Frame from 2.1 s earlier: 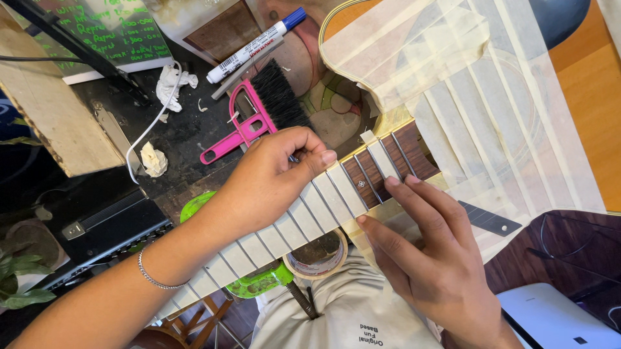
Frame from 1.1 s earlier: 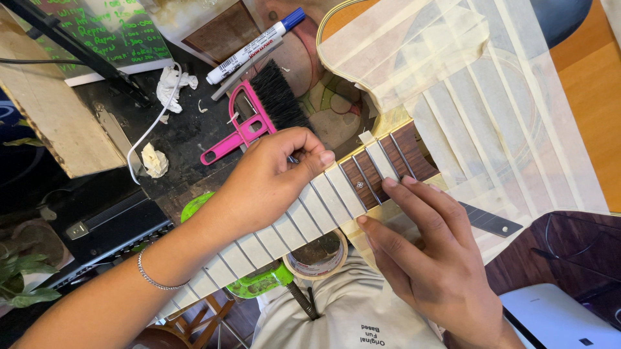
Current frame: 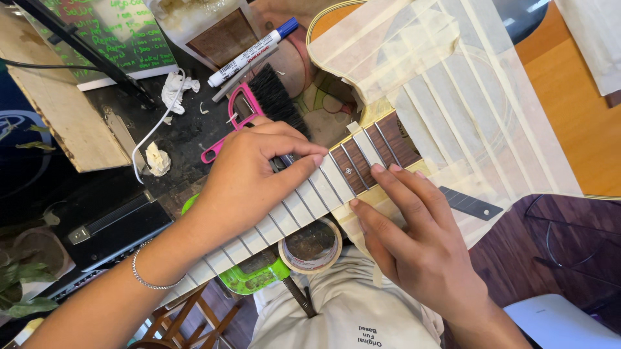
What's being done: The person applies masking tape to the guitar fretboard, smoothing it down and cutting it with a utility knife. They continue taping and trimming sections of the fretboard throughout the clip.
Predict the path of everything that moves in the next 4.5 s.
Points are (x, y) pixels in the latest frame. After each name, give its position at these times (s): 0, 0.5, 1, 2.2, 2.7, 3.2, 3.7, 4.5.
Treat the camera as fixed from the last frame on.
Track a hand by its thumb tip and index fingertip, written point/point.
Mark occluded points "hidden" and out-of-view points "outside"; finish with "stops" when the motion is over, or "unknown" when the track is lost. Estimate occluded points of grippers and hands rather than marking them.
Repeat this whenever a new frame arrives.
narrow masking tape strip: (337, 178) (336, 185) (333, 189) (319, 190) (316, 190) (320, 188) (318, 189) (322, 193)
left hand: (321, 156)/(327, 157) (323, 169)/(330, 155) (325, 169)/(331, 153) (309, 152)/(309, 165) stops
right hand: (370, 220)/(357, 206) (363, 223)/(355, 212) (365, 227)/(353, 214) (370, 196)/(325, 176) (366, 197)/(320, 175) (378, 222)/(329, 194) (390, 231)/(329, 202) (371, 197)/(322, 178)

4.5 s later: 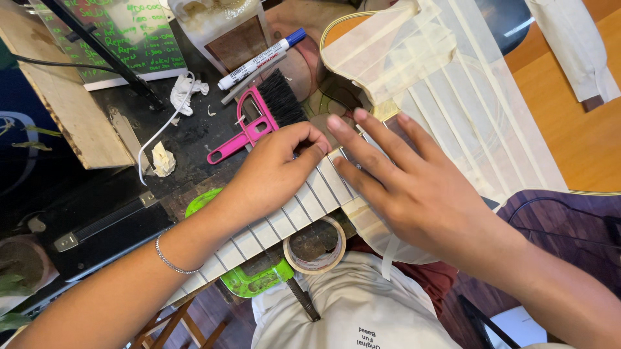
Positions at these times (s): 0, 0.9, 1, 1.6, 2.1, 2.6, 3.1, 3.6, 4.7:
snap-off utility knife blade: hidden (468, 193) (468, 194) (470, 191) (478, 191) (487, 190) stops
narrow masking tape strip: (390, 252) (390, 252) (390, 252) (390, 252) (406, 246) (414, 235) (412, 206) (383, 165) (375, 152)
left hand: (324, 145)/(328, 155) (361, 192)/(336, 138) (360, 195)/(333, 144) (378, 191)/(350, 138) (370, 166)/(368, 144) (427, 281)/(423, 207) (390, 196)/(392, 192) (369, 144)/(371, 135) (363, 123)/(363, 119)
right hand: (389, 181)/(343, 162) (469, 219)/(449, 212) (463, 221)/(451, 211) (449, 232)/(447, 222) (421, 218)/(422, 216) (435, 235)/(444, 233) (439, 217)/(462, 220) (416, 202)/(400, 192) (400, 191)/(391, 171)

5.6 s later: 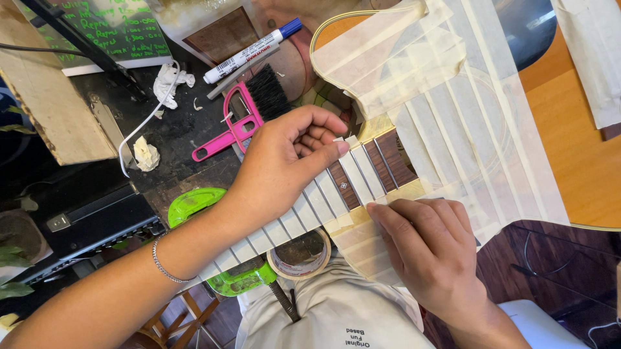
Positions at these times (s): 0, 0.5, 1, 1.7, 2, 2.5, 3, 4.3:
left hand: (346, 146)/(345, 133) (347, 144)/(353, 130) (346, 143)/(353, 134) (346, 143)/(351, 132) (348, 145)/(341, 151) (346, 143)/(340, 154) (347, 142)/(338, 153) (345, 142)/(333, 155)
right hand: (383, 213)/(376, 205) (383, 212)/(377, 204) (383, 211)/(377, 205) (391, 228)/(374, 207) (390, 228)/(373, 206) (391, 225)/(372, 205) (390, 224)/(373, 206) (390, 234)/(371, 210)

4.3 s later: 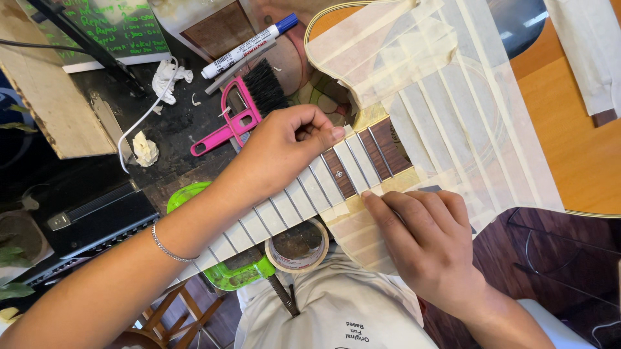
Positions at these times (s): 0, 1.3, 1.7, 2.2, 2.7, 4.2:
right hand: (388, 218)/(369, 196) (378, 211)/(372, 195) (360, 186)/(378, 107) (355, 175)/(376, 77) (349, 159)/(362, 52) (350, 157)/(365, 69)

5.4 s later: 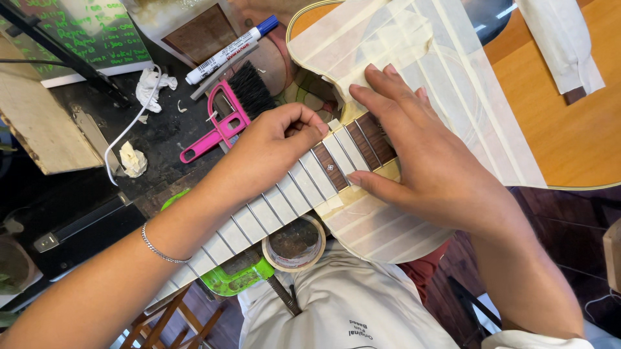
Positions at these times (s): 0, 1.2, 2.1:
left hand: (322, 128)/(325, 135) (323, 130)/(325, 137) (320, 126)/(318, 120)
right hand: (356, 180)/(355, 90) (352, 173)/(351, 102) (402, 213)/(389, 129)

